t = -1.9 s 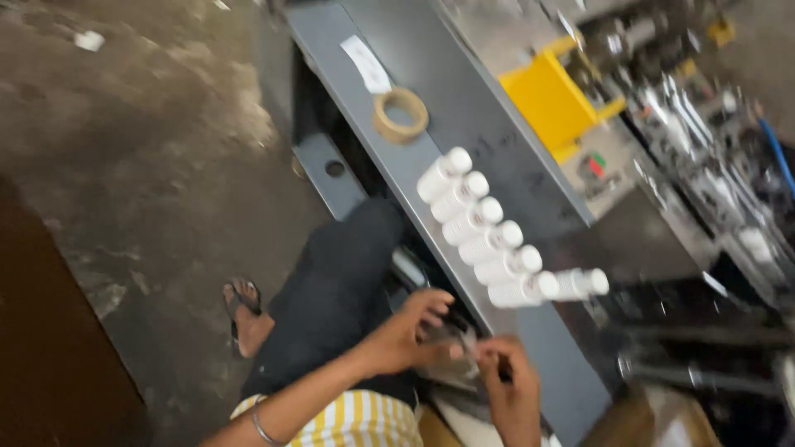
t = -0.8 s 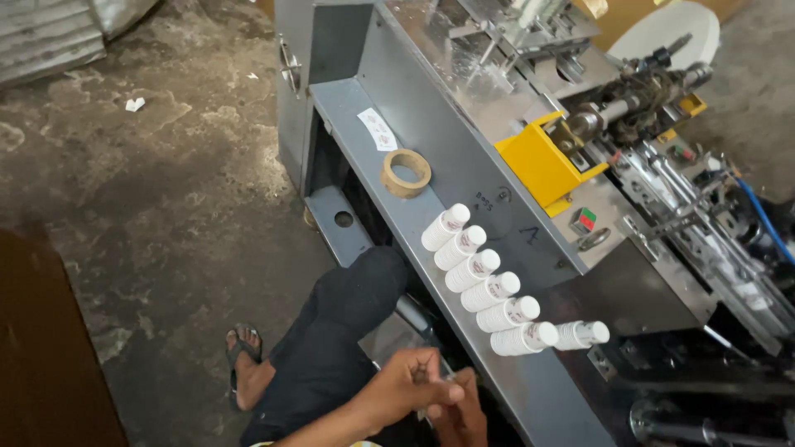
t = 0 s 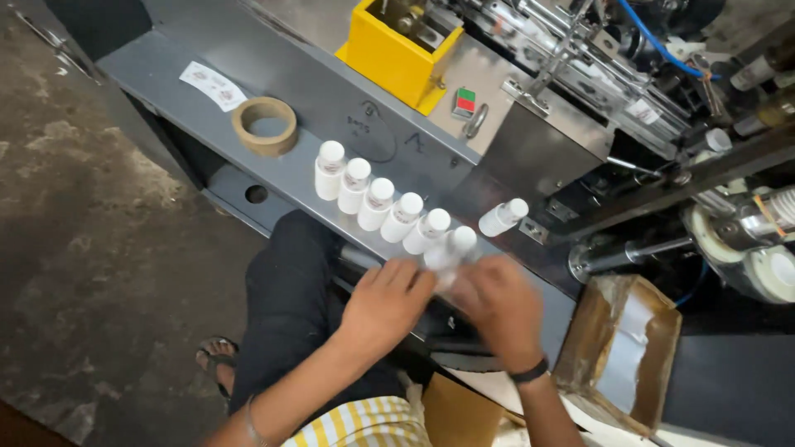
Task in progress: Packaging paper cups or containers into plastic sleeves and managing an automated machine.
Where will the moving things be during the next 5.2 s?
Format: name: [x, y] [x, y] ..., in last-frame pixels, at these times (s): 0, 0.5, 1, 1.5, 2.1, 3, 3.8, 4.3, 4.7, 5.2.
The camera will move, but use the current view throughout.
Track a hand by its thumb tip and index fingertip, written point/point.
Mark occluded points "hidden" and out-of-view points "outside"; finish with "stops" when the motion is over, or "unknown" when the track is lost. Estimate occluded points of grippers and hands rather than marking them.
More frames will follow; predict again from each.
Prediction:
stack of white paper cups: [450, 248] [454, 280] [434, 300] [435, 310] [410, 329] hidden hidden hidden hidden hidden
clear plastic sleeve: [441, 273] [463, 282] [439, 295] [436, 309] [414, 321] hidden hidden hidden hidden hidden
bunch of clear plastic sleeves: hidden hidden hidden hidden hidden hidden [615, 391] [359, 386] [342, 385] [365, 375]
left hand: [424, 295]/[424, 285] [411, 318]/[429, 302] [411, 319]/[420, 276] [389, 320]/[374, 311] [429, 345]/[427, 308] [427, 387]/[426, 368] [434, 394]/[431, 384] [353, 395]/[361, 390] [314, 399]/[324, 398] [339, 392]/[343, 389]
right hand: [456, 289]/[461, 274] [457, 308]/[464, 295] [429, 325]/[436, 317] [361, 374]/[371, 364] [436, 311]/[435, 299] [625, 426]/[621, 407] [623, 392]/[623, 390] [349, 392]/[354, 354] [370, 356]/[387, 346] [341, 409]/[354, 351]

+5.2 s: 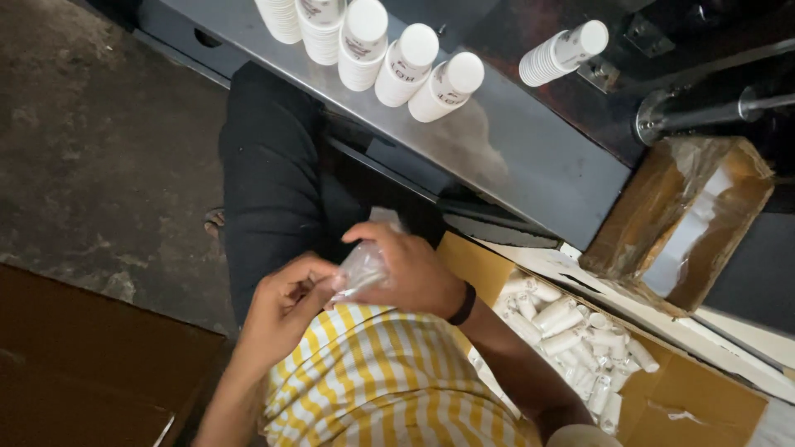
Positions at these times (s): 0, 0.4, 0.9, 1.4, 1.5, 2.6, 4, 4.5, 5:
stack of white paper cups: [446, 87] [446, 87] [446, 87] [446, 87] [446, 87] [372, 266] hidden hidden hidden
bunch of clear plastic sleeves: [366, 263] [418, 233] [375, 293] [484, 192] [531, 151] [417, 260] [445, 291] [433, 259] [414, 257]
clear plastic sleeve: hidden [229, 237] [304, 202] [436, 151] [396, 96] [394, 266] hidden hidden hidden
clear plastic sleeve: hidden hidden hidden hidden hidden hidden [336, 177] [388, 187] [370, 201]
left hand: [337, 284]/[341, 280] [147, 240]/[154, 263] [312, 246]/[302, 246] [396, 202]/[403, 181] [413, 166]/[429, 139] [380, 247]/[382, 214] [384, 274]/[378, 270] [352, 231]/[342, 223] [377, 240]/[376, 236]
right hand: [341, 304]/[349, 235] [396, 242]/[399, 242] [357, 288]/[350, 286] [467, 178]/[467, 171] [499, 122]/[501, 106] [404, 268]/[409, 232] [404, 286]/[410, 258] [386, 265]/[386, 260] [393, 259]/[394, 255]

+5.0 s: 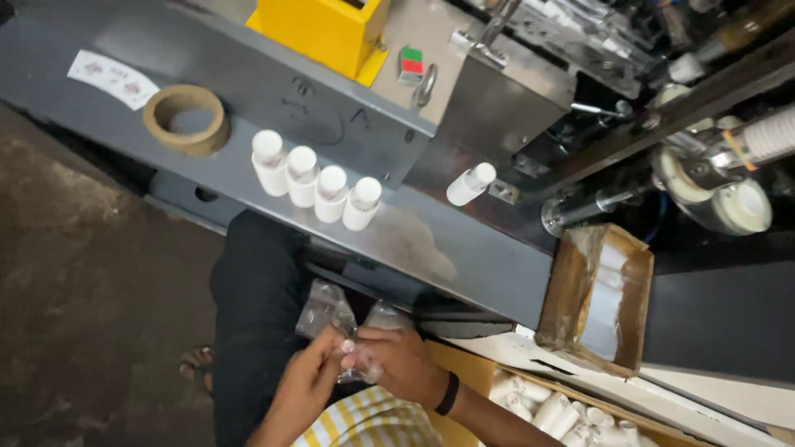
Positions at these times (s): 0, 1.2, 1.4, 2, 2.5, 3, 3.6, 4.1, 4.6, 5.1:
stack of white paper cups: [361, 204] [393, 277] [382, 286] [364, 309] [304, 298] [326, 363] [288, 350] hidden hidden hidden
bunch of clear plastic sleeves: [369, 358] [322, 365] [406, 261] [403, 43] [329, 311] [368, 324] [430, 320] [407, 345] [446, 295] [409, 321]
clear plastic sleeve: [328, 317] [393, 278] [382, 288] [364, 313] [302, 301] [325, 361] [288, 350] hidden hidden hidden
clear plastic sleeve: hidden hidden hidden hidden hidden hidden hidden hidden [254, 291] [293, 324]
left hand: [340, 351]/[338, 347] [346, 278]/[337, 267] [346, 288]/[347, 282] [343, 304]/[345, 303] [299, 308]/[303, 298] [330, 341]/[336, 295] [259, 351]/[277, 343] [396, 360]/[392, 360] [192, 327]/[205, 329] [326, 322]/[333, 344]
right hand: [350, 362]/[352, 360] [323, 349]/[327, 339] [365, 241]/[371, 231] [374, 51]/[404, 14] [308, 331]/[306, 293] [351, 319]/[342, 310] [416, 344]/[431, 309] [381, 379]/[391, 311] [437, 304]/[426, 286] [364, 322]/[374, 320]

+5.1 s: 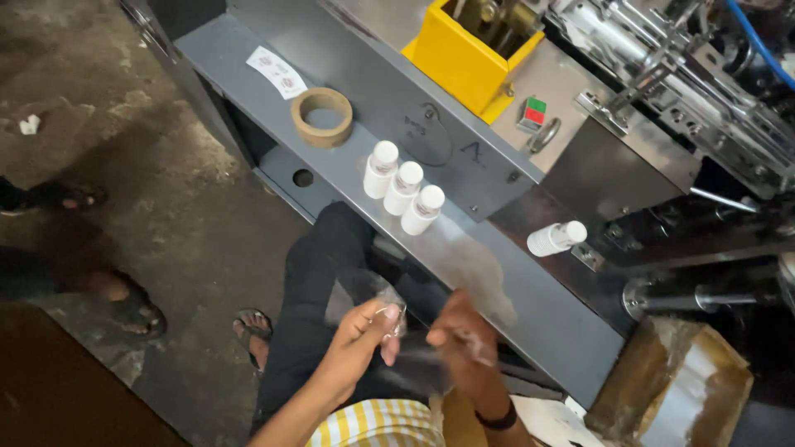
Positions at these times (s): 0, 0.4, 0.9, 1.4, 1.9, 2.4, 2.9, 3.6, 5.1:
stack of white paper cups: [422, 210] [422, 210] [422, 210] [434, 248] [424, 340] hidden hidden hidden hidden
stack of white paper cups: [402, 189] [402, 189] [402, 189] [402, 189] [402, 189] [402, 189] [402, 189] [402, 189] [399, 373]
bunch of clear plastic sleeves: [472, 345] [458, 345] [415, 310] [438, 300] [474, 332] [487, 366] [464, 338] [462, 320] [452, 364]
clear plastic sleeve: [370, 308] [414, 309] [407, 283] [437, 246] [414, 338] hidden hidden hidden hidden
clear plastic sleeve: hidden hidden hidden hidden hidden hidden [411, 317] [405, 277] [410, 370]
left hand: [397, 317]/[396, 339] [400, 315]/[402, 329] [399, 292]/[397, 285] [398, 291]/[408, 274] [407, 335]/[414, 316] [430, 363]/[450, 358] [393, 289]/[391, 302] [406, 294]/[404, 293] [396, 345]/[401, 322]
right hand: [433, 329]/[439, 332] [411, 337]/[411, 337] [410, 308]/[413, 298] [423, 297]/[427, 284] [445, 318]/[444, 305] [461, 388]/[483, 321] [457, 332]/[458, 327] [433, 323]/[430, 331] [434, 363]/[446, 340]

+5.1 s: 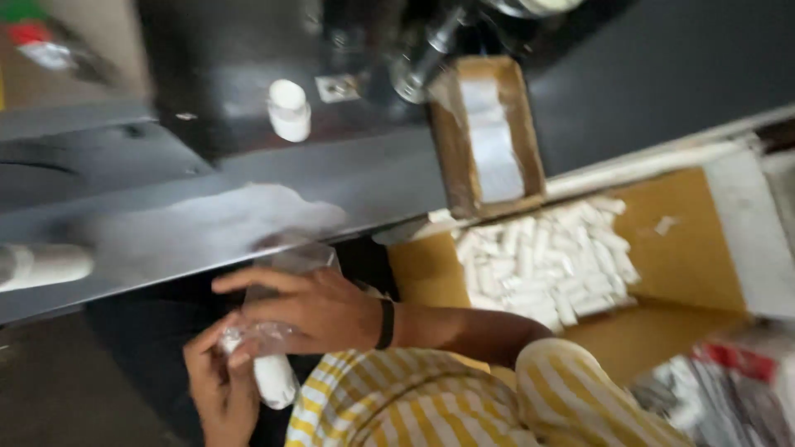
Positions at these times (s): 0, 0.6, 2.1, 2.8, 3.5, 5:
bunch of clear plastic sleeves: [273, 333] [404, 255] hidden hidden hidden hidden
stack of white paper cups: hidden hidden hidden [68, 265] [139, 249] [36, 272]
left hand: [241, 351]/[224, 328] [320, 336]/[311, 322] [165, 313]/[119, 283] [122, 256]/[53, 274] [154, 258]/[78, 254] [78, 269]/[18, 301]
right hand: [252, 364]/[245, 323] [396, 267]/[383, 235] unknown

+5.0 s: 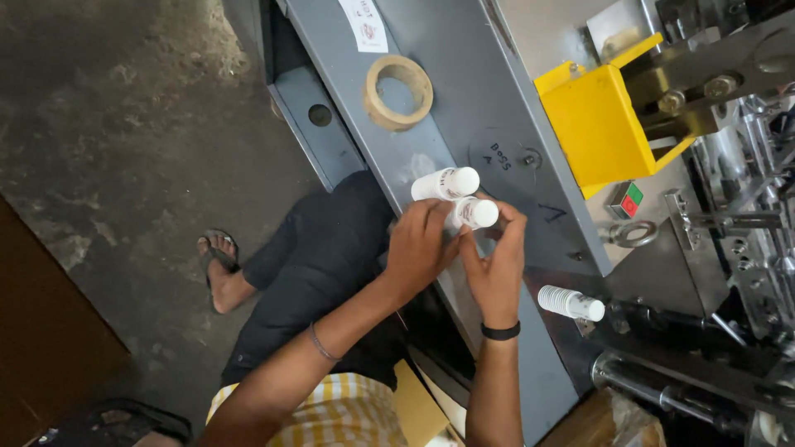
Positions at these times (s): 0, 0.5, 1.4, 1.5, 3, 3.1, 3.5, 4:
stack of white paper cups: [471, 215] [499, 209] stops
short stack of white paper cups: hidden [510, 277] [560, 288] [560, 288] [560, 288] [560, 288] hidden hidden
left hand: [465, 231]/[448, 203] [461, 260]/[451, 230] [500, 294]/[502, 282] [501, 289]/[501, 280] unknown
right hand: [465, 227]/[493, 203] [502, 278]/[544, 270] [688, 229]/[732, 204] [692, 228]/[730, 208] [650, 253]/[675, 235] [668, 208]/[690, 191] [742, 177]/[767, 164] [782, 179]/outside

